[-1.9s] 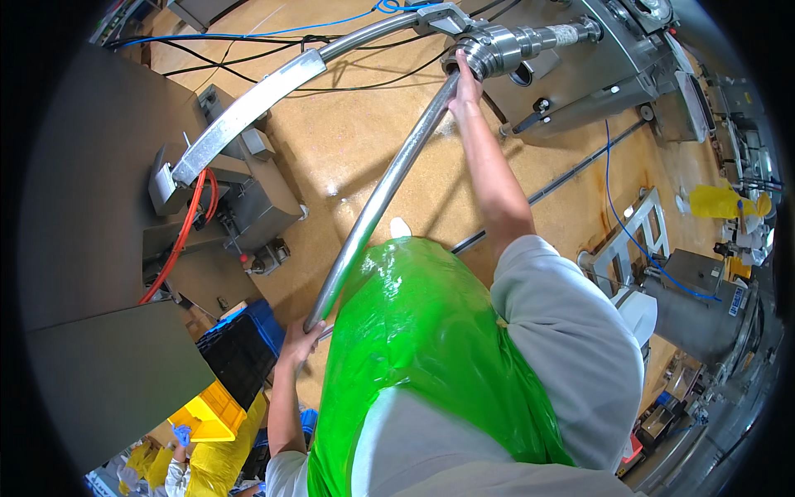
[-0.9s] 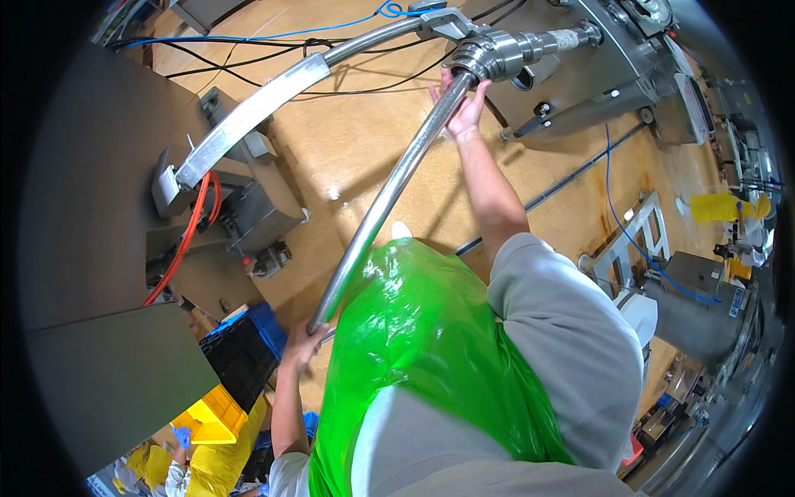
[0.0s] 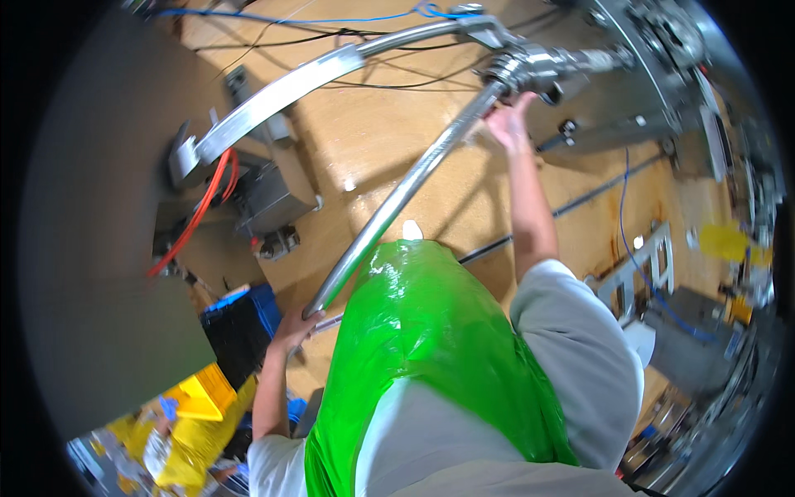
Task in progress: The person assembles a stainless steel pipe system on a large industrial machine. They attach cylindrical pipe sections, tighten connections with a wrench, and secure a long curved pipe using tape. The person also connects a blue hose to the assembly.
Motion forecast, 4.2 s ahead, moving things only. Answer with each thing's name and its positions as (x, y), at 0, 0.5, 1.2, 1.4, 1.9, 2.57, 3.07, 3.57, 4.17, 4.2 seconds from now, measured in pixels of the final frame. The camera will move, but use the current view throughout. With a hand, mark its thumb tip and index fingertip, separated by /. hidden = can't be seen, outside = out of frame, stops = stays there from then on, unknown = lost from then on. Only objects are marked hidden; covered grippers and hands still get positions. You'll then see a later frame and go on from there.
long stainless steel pipe: (395, 203) (326, 305) (269, 298) (255, 272) (249, 236) (313, 289) (278, 267) (278, 245) stops
white plastic cylindrical collar: hidden hidden (472, 441) (472, 441) (428, 450) (355, 457) (208, 343) (206, 317) (222, 313) (223, 312)
left hand: (324, 314)/(317, 317) (304, 328)/(283, 323) (431, 433)/(433, 432) (477, 417)/(483, 413) (489, 398)/(494, 399) (358, 454)/(356, 460) (213, 340)/(202, 355) (214, 316)/(195, 324) (221, 321)/(218, 305) (221, 320)/(218, 304)
right hand: (536, 94)/(492, 94) (342, 172)/(338, 157) (281, 301)/(267, 288) (268, 277)/(258, 260) (265, 261)/(245, 253) (285, 318)/(280, 308) (253, 295)/(249, 284) (247, 275)/(245, 266) (255, 279)/(255, 271) (255, 279)/(255, 271)

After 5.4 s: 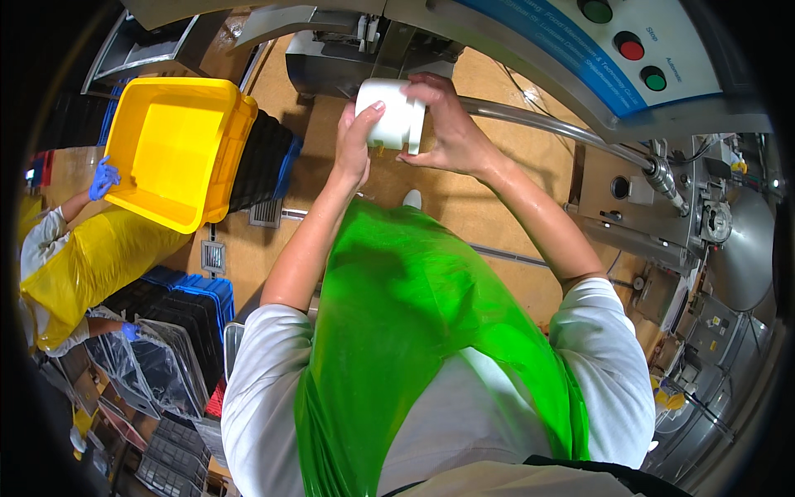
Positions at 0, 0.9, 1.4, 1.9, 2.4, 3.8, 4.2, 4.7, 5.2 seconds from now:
long stainless steel pipe: (528, 118) (535, 119) (531, 119) (559, 137) (559, 137) (559, 137) (559, 137) (559, 137) (539, 124)
white plastic cylindrical collar: (390, 114) (414, 98) (363, 90) (478, 140) (523, 179) (409, 104) (420, 102) (404, 102) (396, 104)
left hand: (379, 110)/(377, 95) (417, 99)/(385, 89) (390, 102)/(330, 75) (491, 172)/(468, 101) (533, 225)/(529, 138) (401, 95)/(373, 83) (408, 97)/(365, 92) (391, 96)/(354, 93) (384, 100)/(345, 99)
right hand: (401, 156)/(410, 78) (481, 120)/(490, 97) (473, 119)/(483, 94) (541, 111)/(474, 122) (617, 181)/(525, 148) (541, 167)/(517, 168) (472, 131)/(483, 107) (416, 127)/(415, 75) (460, 124)/(465, 89)

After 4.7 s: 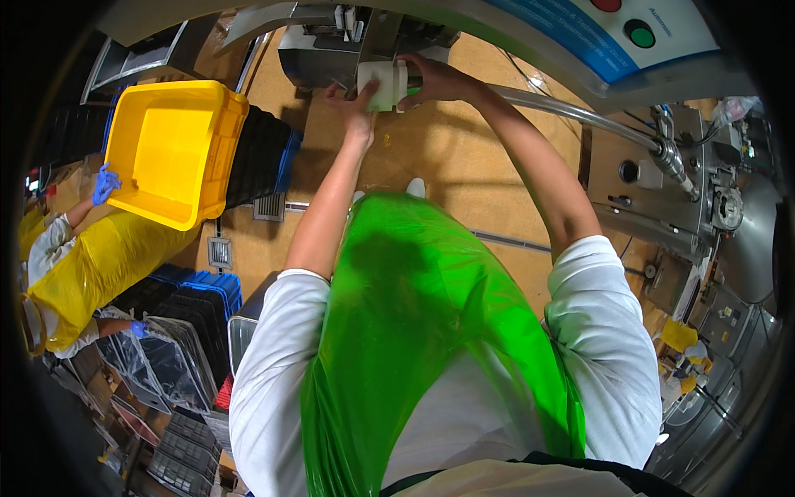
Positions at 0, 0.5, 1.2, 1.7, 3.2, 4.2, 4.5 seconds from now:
long stainless steel pipe: (532, 101) (528, 99) (531, 97) (544, 65) (568, 66) (577, 86) (571, 86)
white plastic cylindrical collar: (383, 86) (377, 90) (404, 77) (394, 19) hidden outside outside
left hand: (374, 82)/(339, 82) (369, 87)/(332, 88) (421, 76)/(367, 79) (405, 9)/(373, 30) (404, 129)/(400, 129) (586, 100)/(580, 80) (580, 93)/(575, 79)
right hand: (402, 111)/(399, 59) (450, 107)/(454, 70) (468, 92)/(476, 72) (469, 48)/(485, 31) (562, 135)/(556, 148) (649, 132)/(640, 132) (650, 140)/(630, 144)

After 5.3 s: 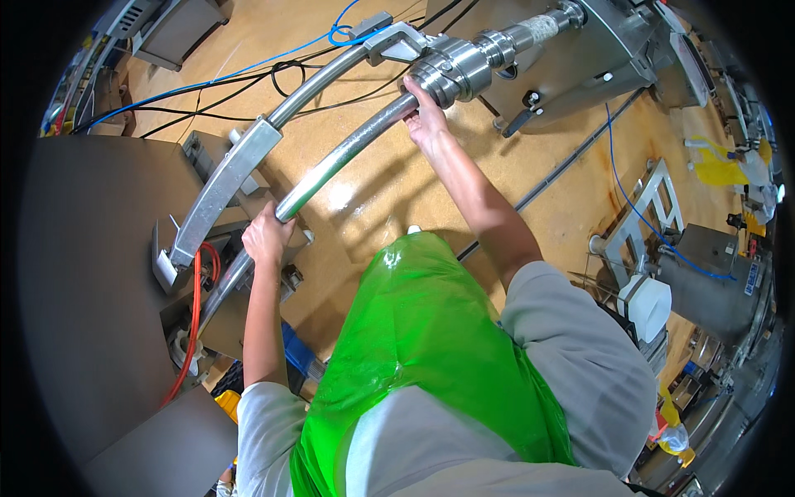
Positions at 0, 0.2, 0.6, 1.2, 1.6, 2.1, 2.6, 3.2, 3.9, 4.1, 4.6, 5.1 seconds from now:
long stainless steel pipe: (298, 196) (297, 198) (298, 200) (299, 184) (277, 221) (283, 238) (308, 194) (305, 197) (308, 196) (308, 196) (294, 202) (296, 209)
steel hook wrench: hidden hidden hidden (664, 63) (650, 56) (664, 57) (493, 86) (449, 124) (457, 139) (457, 146) (461, 153) (459, 153)
steel coupling nut: (427, 88) (422, 91) (426, 92) (421, 93) (421, 93) (421, 93) (421, 93) (413, 96) (417, 94) stops
left hand: (292, 217)/(274, 212) (292, 217)/(273, 212) (293, 219)/(273, 211) (279, 221)/(262, 209) (269, 239)/(262, 233) (269, 253)/(257, 239) (287, 222)/(276, 215) (292, 213)/(282, 212) (294, 214)/(284, 213) (294, 213)/(284, 212) (292, 215)/(277, 208) (275, 243)/(258, 236)
right hand: (409, 80)/(408, 88) (430, 102)/(401, 97) (424, 92)/(411, 90) (599, 75)/(598, 68) (635, 61)/(648, 72) (651, 79)/(653, 84) (558, 141)/(542, 111) (530, 131)/(497, 106) (528, 157)/(504, 128) (522, 179)/(504, 150) stops

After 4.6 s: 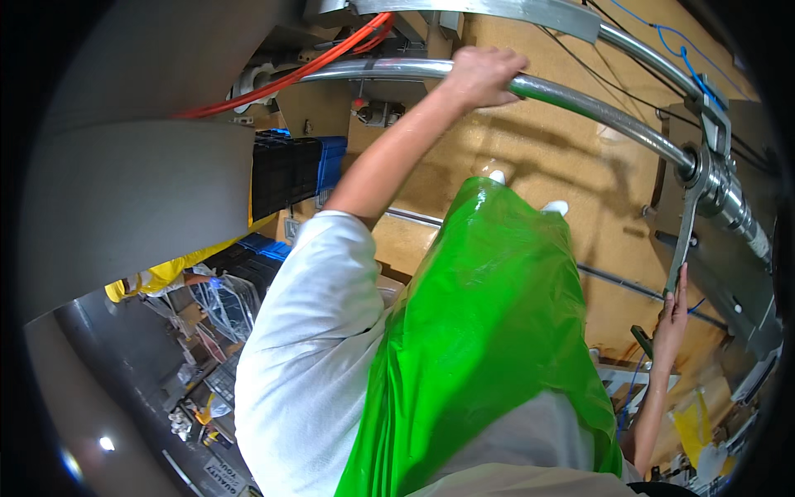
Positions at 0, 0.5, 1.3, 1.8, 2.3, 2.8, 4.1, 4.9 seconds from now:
long stainless steel pipe: (522, 84) (510, 88) (523, 91) (515, 89) (515, 89) (507, 87) (510, 76) (490, 51)
steel hook wrench: (681, 248) (684, 250) (682, 245) (676, 243) (669, 238) (664, 239) (755, 371) hidden
steel coupling nut: (693, 165) (696, 170) (692, 173) (690, 170) (688, 168) (685, 169) (707, 187) (707, 187)
left hand: (512, 91)/(508, 71) (464, 89)/(459, 66) (462, 81)/(452, 67) (461, 83)/(451, 68) (460, 84)/(454, 67) (455, 81)/(447, 68) (435, 73)/(438, 44) (452, 218)/(440, 190)
right hand: (670, 295)/(682, 268) (668, 297)/(682, 270) (654, 296)/(669, 273) (647, 290)/(663, 267) (638, 280)/(655, 261) (633, 277)/(649, 266) (725, 353)/(728, 353) (761, 327)/(760, 333)

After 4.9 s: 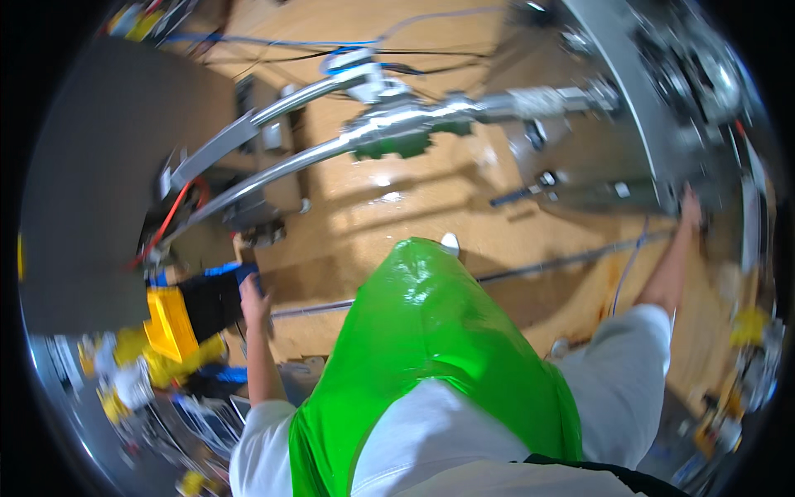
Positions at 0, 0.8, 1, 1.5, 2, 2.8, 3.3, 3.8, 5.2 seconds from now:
long stainless steel pipe: (258, 180) (258, 180) (258, 180) (209, 166) (248, 194) (239, 172) (237, 144) (223, 119) hidden
white plastic cylindrical collar: (146, 245) (146, 245) (146, 245) (146, 245) (168, 269) (164, 231) (157, 215) (157, 215) hidden
left hand: (266, 293)/(249, 278) (292, 366)/(288, 365) (257, 342)/(255, 340) (202, 317)/(204, 312) (156, 284)/(169, 277) (149, 244)/(163, 246) (179, 275)/(189, 269) (244, 352)/(250, 350) (323, 399)/(329, 396)
right hand: (682, 181)/(690, 188) (245, 249)/(230, 245) (196, 229)/(179, 225) (184, 207)/(182, 188) (192, 257)/(188, 244) (177, 230)/(176, 219) (180, 211)/(176, 194) (199, 161)/(195, 144) (179, 343)/(172, 341)

